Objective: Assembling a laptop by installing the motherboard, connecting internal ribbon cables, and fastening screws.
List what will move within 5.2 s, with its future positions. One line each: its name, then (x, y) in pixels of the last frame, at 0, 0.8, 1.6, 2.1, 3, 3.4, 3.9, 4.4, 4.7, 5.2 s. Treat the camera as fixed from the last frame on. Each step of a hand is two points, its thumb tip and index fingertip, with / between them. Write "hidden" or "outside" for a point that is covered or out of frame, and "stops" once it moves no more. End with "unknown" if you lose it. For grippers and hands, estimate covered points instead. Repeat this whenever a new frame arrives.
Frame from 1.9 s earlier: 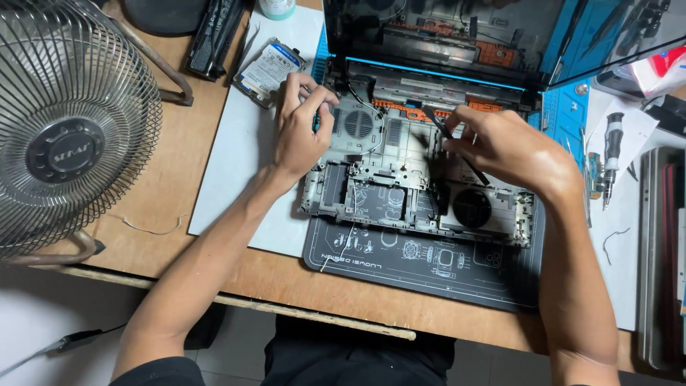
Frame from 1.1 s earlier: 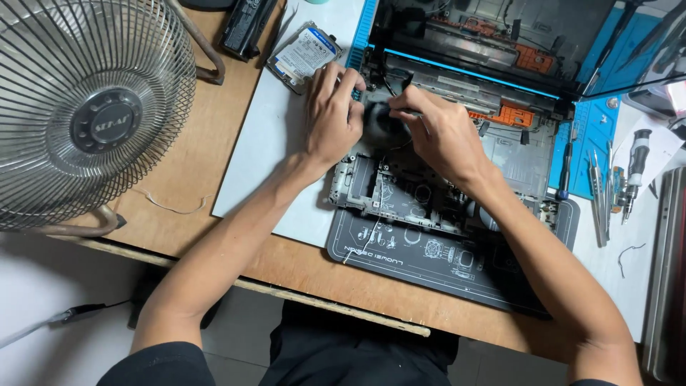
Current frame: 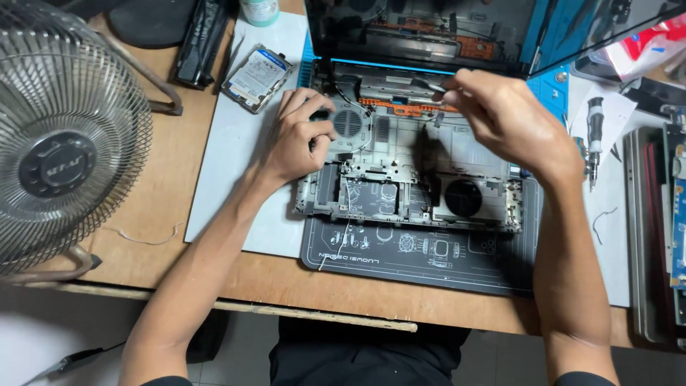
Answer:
blue laptop motherboard: (680, 209) (680, 209) (680, 209) (680, 209) (680, 209) outside outside outside outside (561, 235)
small black brush: (437, 89) (411, 128) (399, 119) (449, 131) (512, 144) (535, 150) stops
left hand: (321, 130)/(329, 143) (318, 130)/(329, 140) (322, 130)/(330, 142) (344, 128)/(343, 142) (584, 153)/(594, 158) outside outside outside outside (499, 204)/(486, 203)
right hand: (454, 97)/(451, 100) (411, 138)/(417, 120) (412, 122)/(415, 131) (456, 140)/(460, 137) (572, 165)/(584, 158) outside outside outside outside (663, 286)/(673, 271)

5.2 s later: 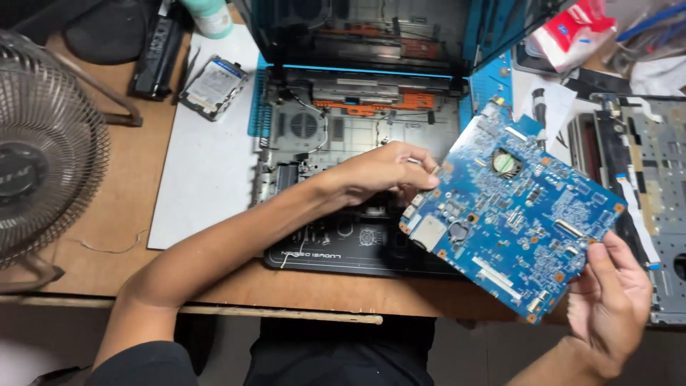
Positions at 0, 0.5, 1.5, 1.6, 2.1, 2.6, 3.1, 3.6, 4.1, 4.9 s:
blue laptop motherboard: (510, 212) (428, 201) (441, 235) (422, 227) (347, 162) (340, 154) (332, 159) (334, 156) (332, 159) (329, 162)
left hand: (439, 184)/(429, 185) (339, 210)/(336, 206) (348, 265)/(367, 254) (336, 248)/(340, 251) (276, 165)/(271, 182) (270, 139)/(255, 167) (262, 116)/(262, 120) (269, 125)/(266, 119) (265, 124)/(267, 113) (265, 119)/(260, 108)
right hand: (595, 246)/(605, 232) (493, 205)/(499, 182) (503, 209)/(496, 192) (480, 197)/(474, 182) (406, 141)/(398, 133) (398, 131)/(393, 122) (385, 145)/(391, 129) (385, 136)/(392, 134) (383, 139)/(387, 131) (374, 132)/(386, 137)

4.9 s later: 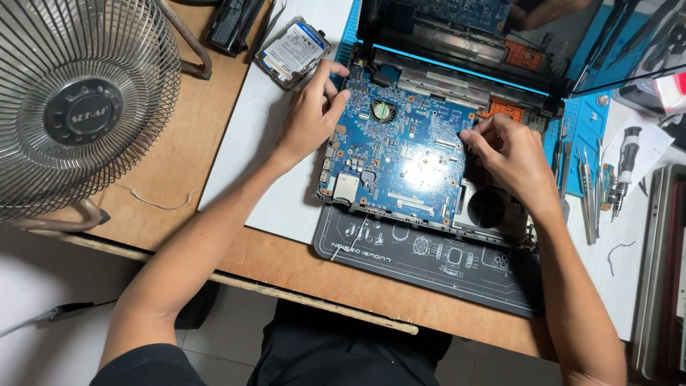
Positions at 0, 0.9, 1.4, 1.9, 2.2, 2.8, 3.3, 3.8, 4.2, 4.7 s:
left hand: (347, 92)/(346, 78) (337, 65)/(353, 61) (337, 71)/(354, 70) (349, 73)/(365, 68) (349, 74)/(365, 69) (347, 73)/(367, 72) (370, 83)/(355, 91) (370, 93)/(377, 86) stops
right hand: (461, 135)/(471, 143) (421, 110)/(419, 103) (400, 111)/(398, 106) (404, 113)/(402, 108) (405, 112)/(404, 108) (405, 113)/(404, 107) (403, 110)/(410, 113) (405, 109)/(405, 104) (395, 112)/(393, 92) (393, 110)/(392, 89)

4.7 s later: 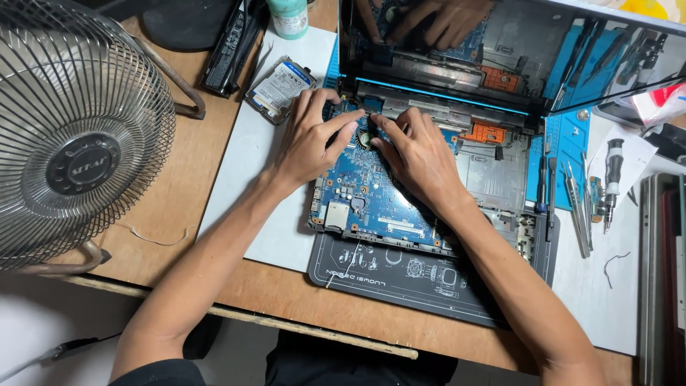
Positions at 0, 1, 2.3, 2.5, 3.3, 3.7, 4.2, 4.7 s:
right hand: (377, 139)/(375, 120) (389, 133)/(378, 119) (385, 131)/(378, 116) (387, 132)/(375, 114) stops

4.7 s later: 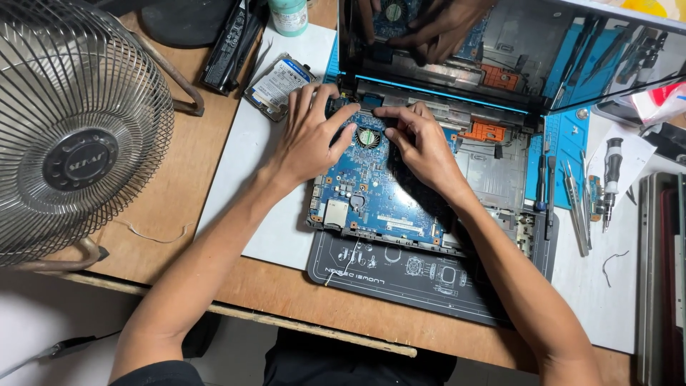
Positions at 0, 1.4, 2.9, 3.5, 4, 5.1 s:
thin black and blue screwdriver: (541, 176) (541, 176) (541, 176) (541, 176) (554, 166) (619, 203)
left hand: (351, 123)/(355, 114) (357, 111)/(360, 106) (360, 103)/(356, 105) (351, 102)/(358, 101) (388, 137)/(383, 142) (374, 151)/(376, 146)
right hand: (390, 133)/(376, 111) (386, 129)/(380, 109) (376, 111)/(380, 112) (384, 125)/(380, 115) (551, 177)/(561, 175) (613, 205)/(626, 216)

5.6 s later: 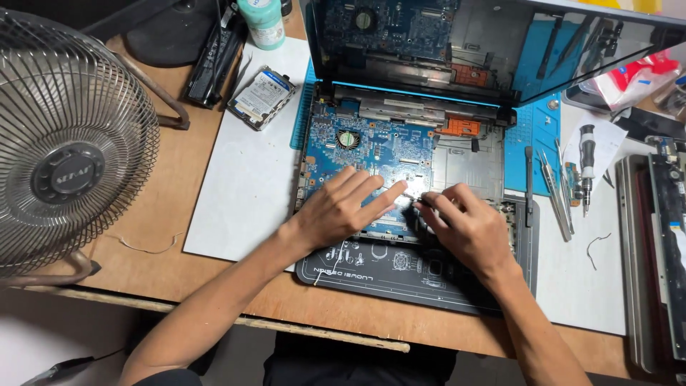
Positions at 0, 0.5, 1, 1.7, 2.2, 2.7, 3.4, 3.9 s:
thin black and blue screwdriver: (422, 203) (413, 204) (425, 182) (430, 183) (435, 185) (433, 185) (428, 182) (388, 173)
left hand: (391, 202)/(402, 185) (386, 197)/(393, 194) (353, 163)/(362, 168) (250, 109)/(257, 106) (210, 116)/(225, 108) (197, 123)/(206, 120) (203, 123)/(201, 105) (343, 159)/(356, 140)
right hand: (425, 204)/(426, 199) (418, 207)/(419, 200) (436, 193)/(440, 189) (439, 194)/(444, 188) (437, 197)/(447, 186) (438, 192)/(444, 188) (437, 193)/(442, 187) (393, 180)/(393, 173)

